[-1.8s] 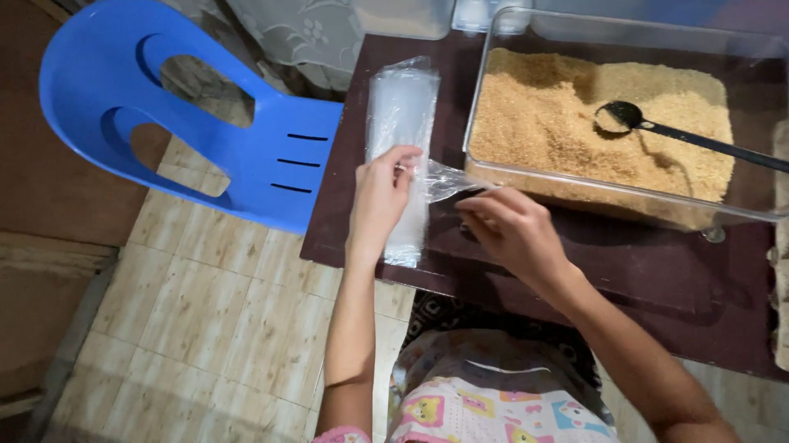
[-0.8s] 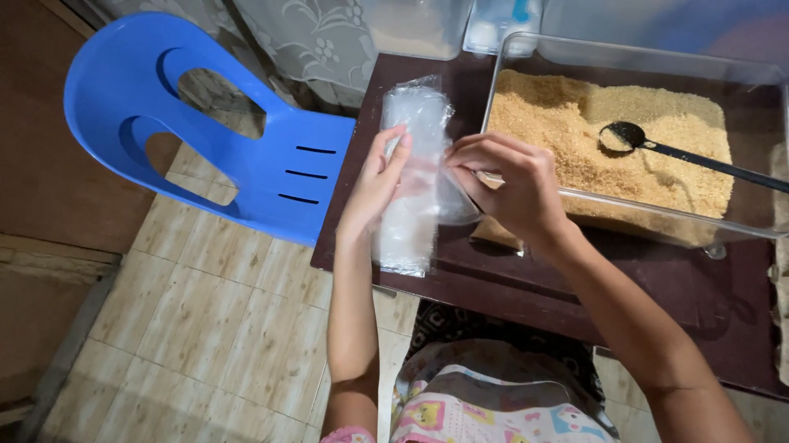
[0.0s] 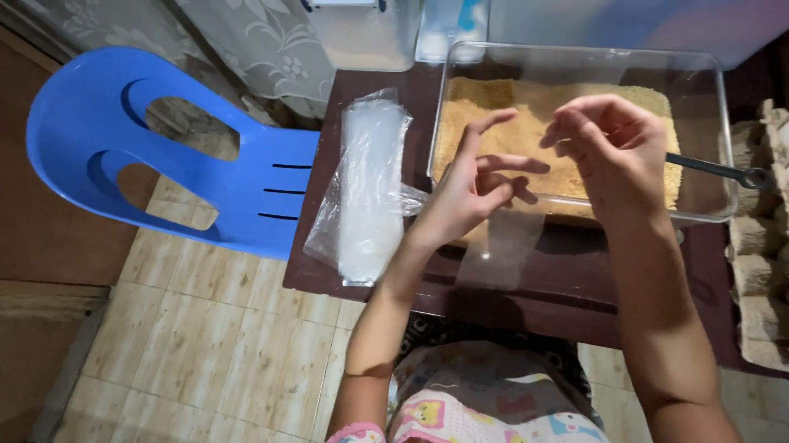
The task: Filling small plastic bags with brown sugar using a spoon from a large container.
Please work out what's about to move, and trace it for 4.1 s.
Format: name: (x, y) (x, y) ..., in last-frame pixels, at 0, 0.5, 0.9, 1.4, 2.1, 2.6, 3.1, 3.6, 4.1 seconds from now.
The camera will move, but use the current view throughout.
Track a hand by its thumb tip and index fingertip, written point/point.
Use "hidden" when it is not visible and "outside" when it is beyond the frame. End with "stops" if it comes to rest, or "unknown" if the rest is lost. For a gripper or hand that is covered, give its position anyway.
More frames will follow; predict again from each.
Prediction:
small clear plastic bag: (524, 166) (572, 154) (597, 119) (621, 40) (605, 66) (603, 77) (590, 76) (589, 80) (579, 62)
left hand: (523, 184)/(514, 118) (571, 153)/(570, 133) (590, 95)/(592, 73) outside (637, 45)/(636, 5) (640, 38)/(646, 30) (630, 31)/(636, 24) (626, 47)/(630, 30) (613, 62)/(605, 18)
right hand: (561, 119)/(558, 117) (627, 106)/(623, 103) (656, 69)/(662, 59) outside (669, 25)/(676, 25) (680, 33)/(684, 26) (679, 34)/(677, 22) (665, 40)/(673, 25) (649, 50)/(663, 33)

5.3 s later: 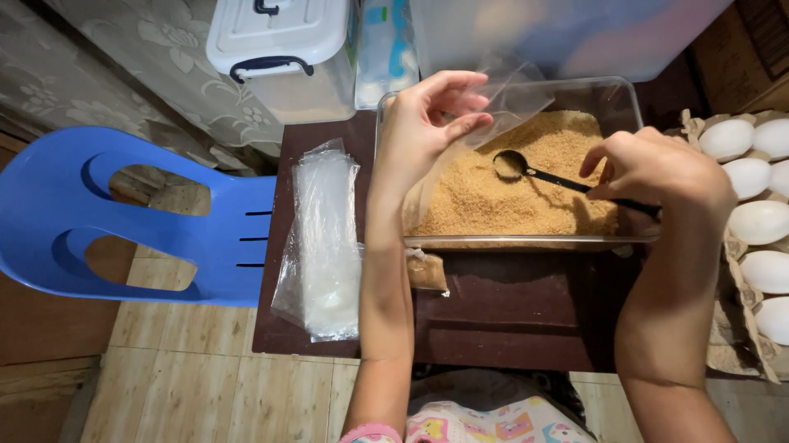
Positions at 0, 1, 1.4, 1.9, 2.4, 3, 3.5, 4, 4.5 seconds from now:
small clear plastic bag: (469, 135) (460, 119) (448, 192) (478, 214) (478, 229) (484, 231) stops
black long-handled spoon: (579, 187) (587, 117) (567, 121) (572, 141) (595, 122) hidden hidden (640, 121) (615, 138)
left hand: (496, 122)/(487, 80) (449, 90)/(431, 47) (430, 127)/(427, 83) (474, 204)/(466, 165) (476, 213)/(471, 178) (497, 213)/(488, 182) (504, 210)/(492, 179) (500, 212)/(500, 180) (502, 201)/(506, 168)
right hand: (588, 199)/(588, 179) (629, 60)/(616, 77) (616, 75)/(604, 91) (622, 101)/(610, 116) (696, 83)/(681, 94) unknown

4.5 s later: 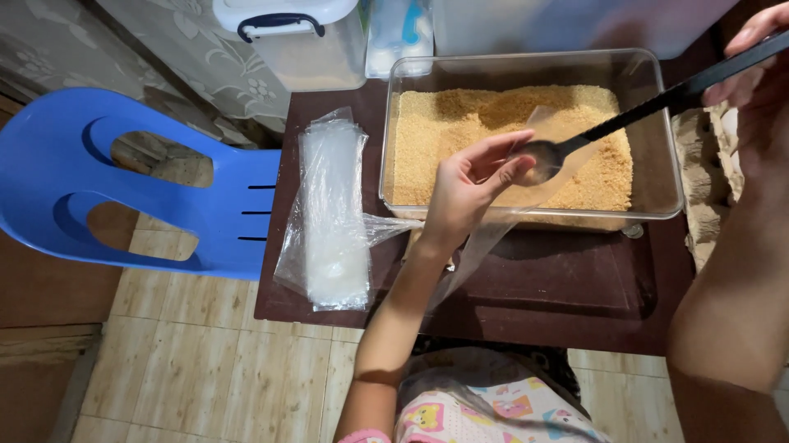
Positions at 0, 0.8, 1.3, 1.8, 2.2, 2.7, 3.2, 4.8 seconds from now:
black long-handled spoon: (647, 108) (630, 140) (644, 95) (680, 77) (651, 95) (639, 109) (652, 94) (649, 128)
left hand: (526, 169)/(531, 136) (507, 157)/(503, 120) (495, 160)/(498, 128) (501, 170)/(502, 136) (507, 174)/(503, 137) (505, 173)/(502, 137) (505, 171)/(502, 136) (511, 174)/(508, 136)
right hand: outside/(739, 44) (785, 126)/(730, 135) outside/(756, 48) outside (722, 61)/(707, 73) (756, 64)/(734, 70) (788, 66)/(758, 82) outside/(742, 86)

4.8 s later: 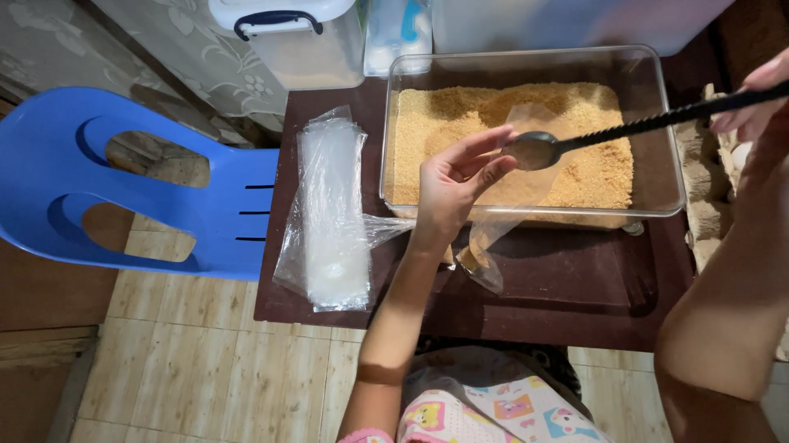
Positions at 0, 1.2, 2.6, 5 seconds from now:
black long-handled spoon: (647, 123) (670, 80) (638, 88) (661, 87)
right hand: outside/(739, 81) outside/(767, 49) (782, 45)/(736, 64) (775, 66)/(786, 87)

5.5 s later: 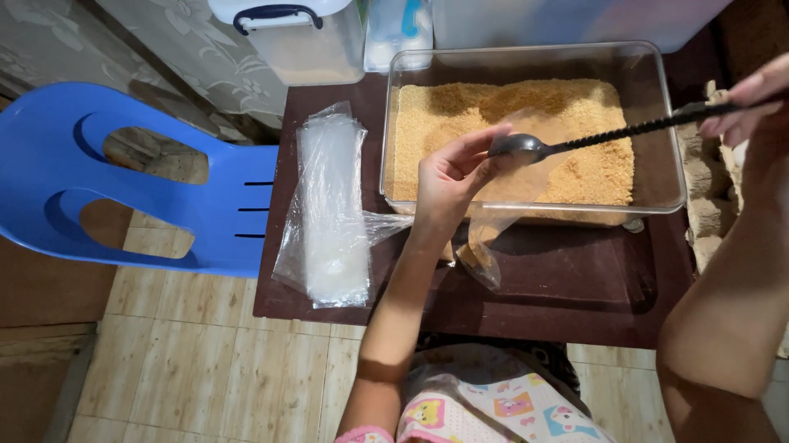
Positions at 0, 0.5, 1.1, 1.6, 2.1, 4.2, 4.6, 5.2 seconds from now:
black long-handled spoon: (635, 129) (623, 123) (597, 110) (598, 104) (623, 74) hidden hidden (593, 103)

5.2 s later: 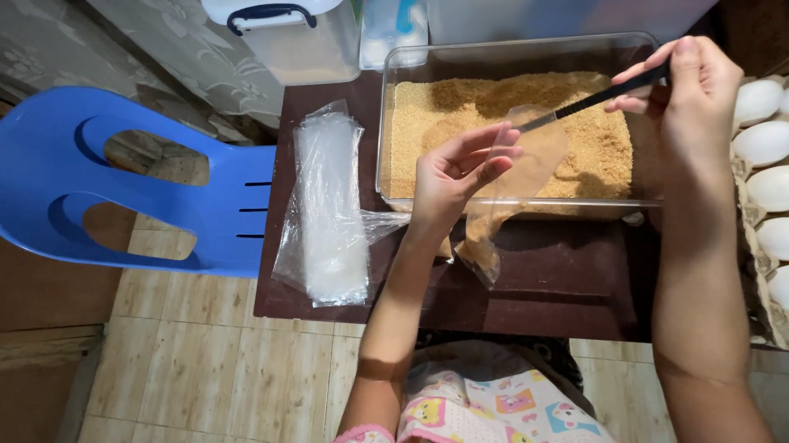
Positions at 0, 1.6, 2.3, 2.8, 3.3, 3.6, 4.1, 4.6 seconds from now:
small clear plastic bag: (505, 194) (502, 192) (507, 195) (534, 194) (507, 167) (513, 174) (538, 126) (545, 121)
black long-handled spoon: (592, 100) hidden hidden (649, 78) (598, 109) (526, 134) stops
left hand: (507, 167)/(506, 128) (513, 160)/(505, 122) (517, 156)/(516, 138) (544, 155)/(547, 141) (493, 107)/(520, 105) (489, 113)/(531, 114) (521, 193)/(527, 189) (531, 198)/(540, 189)

